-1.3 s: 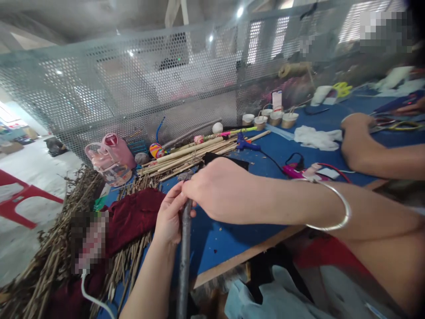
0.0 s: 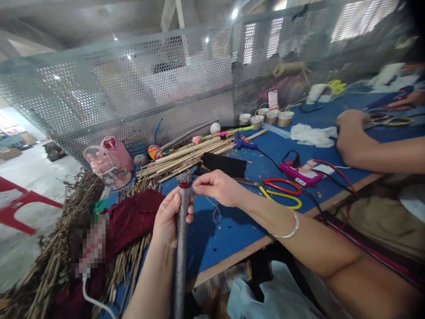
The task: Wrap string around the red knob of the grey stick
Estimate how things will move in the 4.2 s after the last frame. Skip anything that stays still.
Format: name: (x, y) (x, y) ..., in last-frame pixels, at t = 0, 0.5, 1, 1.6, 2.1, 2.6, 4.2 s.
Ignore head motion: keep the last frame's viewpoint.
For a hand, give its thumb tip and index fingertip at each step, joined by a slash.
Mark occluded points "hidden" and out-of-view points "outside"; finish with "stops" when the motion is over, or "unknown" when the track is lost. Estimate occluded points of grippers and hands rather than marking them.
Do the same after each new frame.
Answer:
grey stick with red knob: (181, 255) (196, 289) outside outside outside outside (175, 195)
scissors with red and yellow handles: (274, 190) (274, 190) (274, 190) (275, 201) (228, 267) (280, 221) (262, 193)
grey string: (212, 204) (202, 200) (216, 207) (192, 231) (178, 241) (206, 211) (211, 203)
left hand: (181, 193)/(184, 189) (204, 218)/(204, 204) (202, 241)/(194, 248) (164, 293)/(158, 289) outside/(163, 313) (207, 251)/(201, 256) unknown
right hand: (192, 188)/(194, 195) (203, 203)/(205, 208) (256, 190)/(248, 179) (273, 210)/(260, 200) (219, 265)/(208, 265) (280, 226)/(251, 211) (197, 165)/(192, 168)

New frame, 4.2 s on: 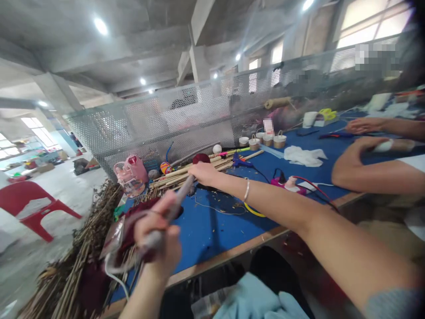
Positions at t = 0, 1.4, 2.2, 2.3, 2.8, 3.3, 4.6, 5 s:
grey stick with red knob: (179, 198) (219, 211) (196, 190) (193, 189) (190, 196) (194, 204) stops
grey string: (206, 206) hidden hidden hidden (208, 228) (218, 243) (218, 252) (211, 256)
right hand: (196, 177)/(193, 179) (228, 265)/(229, 266) (200, 212)/(200, 210) (199, 214)/(200, 211) (206, 212)/(200, 218) (223, 248)/(218, 243) (224, 244)/(224, 250) (212, 258)/(211, 254)

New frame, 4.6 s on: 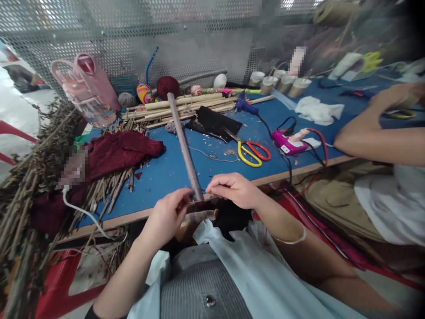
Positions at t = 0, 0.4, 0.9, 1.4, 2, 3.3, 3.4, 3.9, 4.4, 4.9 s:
grey string: (201, 194) (192, 197) (191, 201) (191, 202) (197, 203) (201, 192) (201, 192) (202, 194) (201, 195) (206, 190)
left hand: (186, 206)/(192, 194) (185, 205)/(190, 195) (188, 207)/(184, 197) (188, 205)/(181, 193) (185, 191)/(179, 180) (194, 187)/(201, 191) (194, 186)/(201, 190) (196, 189)/(202, 190) (201, 193)/(197, 177) (200, 197)/(199, 181)
right hand: (211, 188)/(208, 193) (194, 199)/(193, 195) (195, 206)/(193, 204) (196, 205)/(195, 205) (211, 200)/(205, 202) (209, 184)/(203, 188) (209, 183)/(203, 187) (215, 176)/(207, 183) (210, 173)/(204, 180) (219, 167)/(213, 175)

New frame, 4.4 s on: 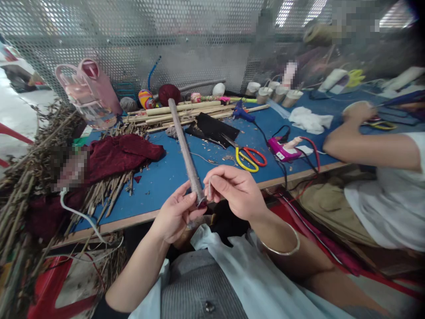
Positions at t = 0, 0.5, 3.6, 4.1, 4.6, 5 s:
blue glue gun: (242, 113) (242, 113) (231, 187) (228, 187) (229, 188) (238, 192)
grey string: (203, 198) (208, 193) (173, 193) stops
left hand: (201, 196)/(197, 180) (200, 201)/(199, 185) (188, 186)/(191, 179) stops
right hand: (211, 177)/(205, 184) (221, 171)/(214, 178) (238, 194)/(234, 199) (234, 194)/(227, 199) (234, 196)/(226, 196) (240, 200)/(231, 187)

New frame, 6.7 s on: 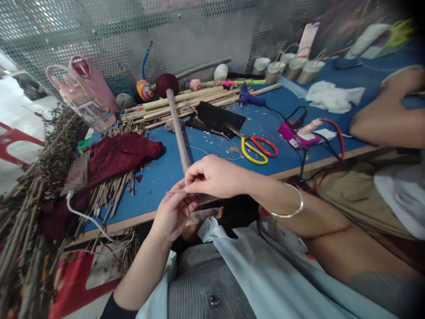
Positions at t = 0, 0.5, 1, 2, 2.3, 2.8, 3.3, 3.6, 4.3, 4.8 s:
grey string: (177, 191) (164, 192) (164, 191) (173, 197) (173, 199) (173, 200) (174, 197) (172, 195) (176, 193) (178, 193)
left hand: (190, 189)/(190, 182) (177, 189)/(180, 184) unknown
right hand: (189, 187)/(190, 191) (174, 168)/(177, 169) (167, 169)/(175, 176) (168, 169)/(177, 178) (168, 170)/(177, 177) (170, 169)/(177, 174) (170, 168)/(177, 174) (172, 167)/(176, 171) (176, 167)/(177, 169) (179, 165)/(180, 166)

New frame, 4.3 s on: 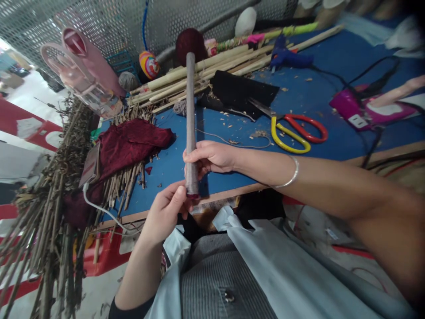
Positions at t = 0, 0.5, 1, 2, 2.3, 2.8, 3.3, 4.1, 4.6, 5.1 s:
grey stick with red knob: (191, 119) (191, 117) (191, 117) (189, 115) (184, 116) (173, 125) (170, 135) (166, 133) (170, 129) (167, 133)
blue glue gun: (289, 58) (289, 58) (289, 58) (289, 58) (289, 58) (289, 58) (289, 58) (289, 58) (290, 44) (300, 152)
left hand: (183, 186)/(191, 189) (186, 187)/(175, 205) (185, 187)/(176, 206) (166, 190)/(171, 185) (184, 186)/(188, 179) (191, 179)/(197, 174) (178, 187)/(186, 176) (169, 184)/(182, 169) (173, 181)/(186, 166) (174, 183)/(186, 166)
right hand: (185, 161)/(188, 163) (189, 158)/(190, 159) (190, 159)/(191, 160) (186, 144)/(197, 161) (190, 151)/(193, 160) (183, 145)/(186, 161) (206, 219)/(196, 193) (300, 69)/(318, 51) (289, 59)/(302, 48) (308, 157)/(288, 152)

